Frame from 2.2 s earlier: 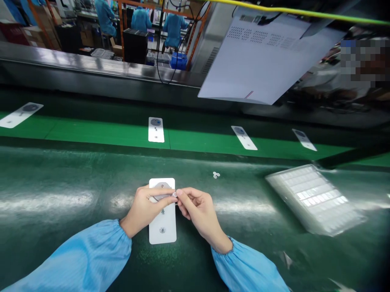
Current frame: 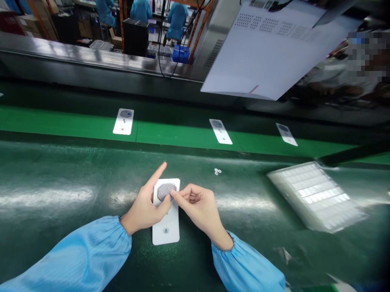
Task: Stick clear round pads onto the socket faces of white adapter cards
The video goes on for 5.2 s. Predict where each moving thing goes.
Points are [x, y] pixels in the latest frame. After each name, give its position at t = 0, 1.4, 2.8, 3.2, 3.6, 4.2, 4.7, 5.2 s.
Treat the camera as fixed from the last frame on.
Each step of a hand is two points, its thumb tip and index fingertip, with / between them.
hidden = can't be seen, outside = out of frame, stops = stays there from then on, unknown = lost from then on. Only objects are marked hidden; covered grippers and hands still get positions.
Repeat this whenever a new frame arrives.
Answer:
white adapter card: [166, 212] [151, 106] stops
white adapter card: [124, 122] [107, 110] [160, 215] [161, 217] [162, 215] [167, 214] [161, 216] [158, 213]
small blue film: hidden hidden hidden [164, 192] [195, 192] hidden hidden hidden
left hand: [171, 197]/[164, 164] [127, 115]/[123, 112] [167, 193]/[163, 199] [161, 191]/[168, 191] [160, 188]/[166, 185] [162, 187]/[167, 183] [163, 187]/[168, 185] [161, 185]/[162, 172]
right hand: [171, 194]/[180, 202] [164, 179]/[156, 175] [173, 196]/[161, 189] [170, 196]/[163, 196] [202, 195]/[199, 201] [331, 287]/[329, 280] [216, 168]/[215, 170] [220, 165]/[218, 171]

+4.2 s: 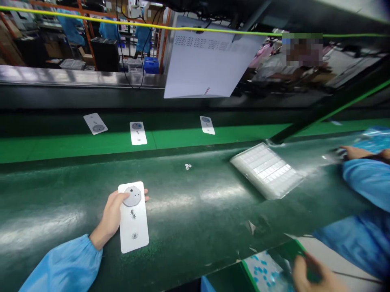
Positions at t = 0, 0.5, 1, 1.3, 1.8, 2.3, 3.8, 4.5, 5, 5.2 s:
white adapter card: [133, 217] [125, 220] [124, 218] [124, 218] [123, 218] [122, 217] [126, 214] [126, 216] [114, 213] [95, 161]
clear round pad: hidden hidden hidden [169, 174] [159, 181] [158, 184] [145, 200] [144, 199] hidden hidden
left hand: [133, 193]/[140, 189] [133, 193]/[142, 190] [133, 191]/[136, 180] [133, 190]/[127, 173] [135, 192]/[141, 185] [136, 192]/[142, 186] [148, 205]/[148, 189] [146, 206]/[126, 176] [127, 186]/[127, 173] [88, 156]/[82, 147]
right hand: [287, 247]/[288, 242] [185, 166]/[186, 168] [189, 163]/[189, 168] [168, 171]/[170, 179] [157, 180]/[163, 185] [157, 183]/[158, 184] [144, 201]/[148, 207] [143, 200]/[157, 203] [130, 212]/[133, 217] [106, 163]/[113, 173]

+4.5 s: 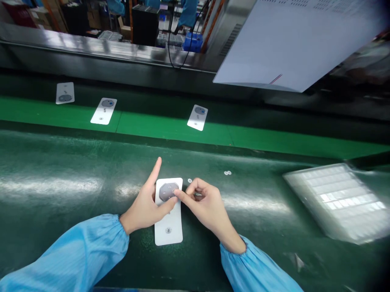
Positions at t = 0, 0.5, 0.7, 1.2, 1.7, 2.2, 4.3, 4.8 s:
white adapter card: [168, 212] [157, 205] [142, 139] [131, 89] stops
white adapter card: [104, 111] [104, 111] [104, 111] [82, 104] [157, 198] [158, 203] stops
small blue film: hidden hidden hidden hidden [163, 176] [170, 185] hidden hidden
left hand: [178, 200]/[157, 161] [163, 174]/[159, 159] [122, 132]/[117, 121] [101, 104]/[99, 105] [170, 182]/[167, 174] [174, 185]/[169, 187] [165, 177]/[169, 179] [164, 176]/[169, 178]
right hand: [175, 192]/[188, 199] [162, 202]/[160, 205] [145, 144]/[147, 155] [147, 196]/[146, 204] [159, 201]/[159, 208] [181, 189]/[170, 181] [197, 192]/[191, 185] unknown

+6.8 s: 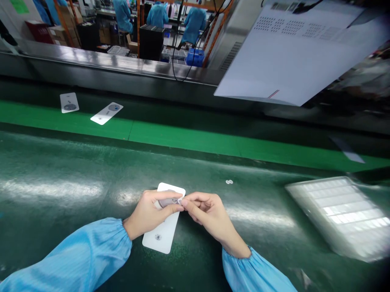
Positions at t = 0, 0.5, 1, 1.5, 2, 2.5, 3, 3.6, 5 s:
white adapter card: [164, 218] [169, 213] [170, 213] [173, 214] [148, 215] [160, 111] stops
white adapter card: [107, 113] [107, 113] [107, 113] [107, 113] [107, 113] [107, 113] [97, 91] [165, 200] [162, 212]
small blue film: hidden hidden hidden hidden hidden hidden hidden [160, 174] [168, 191]
left hand: [183, 206]/[184, 197] [186, 214]/[183, 188] [184, 214]/[162, 168] [180, 198]/[172, 177] [170, 186]/[168, 181] [88, 121]/[77, 107] [83, 106]/[77, 110] [168, 186]/[165, 174] [158, 186]/[163, 189]
right hand: [179, 205]/[179, 208] [178, 198]/[177, 205] [177, 198]/[177, 205] [183, 192]/[184, 198] [160, 228]/[169, 238] [155, 164]/[155, 173] [155, 165]/[164, 179] [164, 194]/[157, 200] [174, 190]/[168, 194]

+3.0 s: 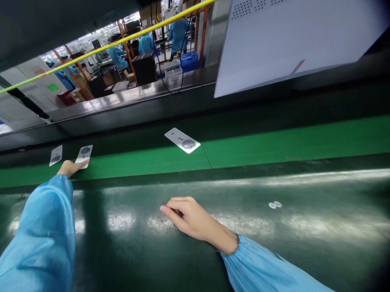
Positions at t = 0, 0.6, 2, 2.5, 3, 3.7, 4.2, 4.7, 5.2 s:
white adapter card: [83, 157] [173, 269] [179, 282] [176, 286] outside [174, 282] [175, 278] outside outside
clear round pad: [272, 205] [272, 205] [272, 205] [272, 205] [272, 205] outside outside [199, 242] [199, 249]
small blue film: hidden [169, 221] [184, 243] hidden hidden hidden hidden hidden hidden
left hand: [91, 156]/[88, 161] [182, 239]/[177, 216] [173, 234]/[181, 234] [176, 237]/[189, 231] [179, 239]/[191, 233] [172, 233]/[187, 230] [172, 233]/[181, 215] [192, 252]/[197, 240] [199, 258]/[199, 251]
right hand: [163, 208]/[178, 223] [176, 255]/[174, 257] [191, 243]/[186, 246] outside unknown

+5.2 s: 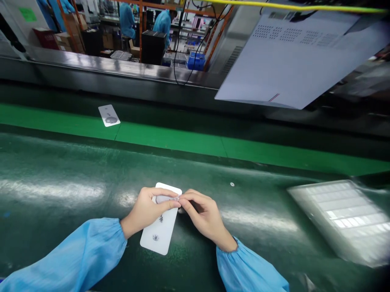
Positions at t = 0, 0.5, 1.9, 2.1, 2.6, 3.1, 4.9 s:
left hand: [179, 202]/[179, 198] [180, 204]/[183, 199] [177, 211]/[182, 188] [178, 211]/[179, 184] [176, 207]/[171, 174] [176, 206]/[171, 174] [170, 193]/[162, 177]
right hand: [180, 200]/[176, 205] [179, 203]/[179, 208] [176, 203]/[176, 209] [175, 202]/[177, 208] [176, 199]/[177, 207] [177, 199]/[176, 207] [158, 236]/[162, 238]

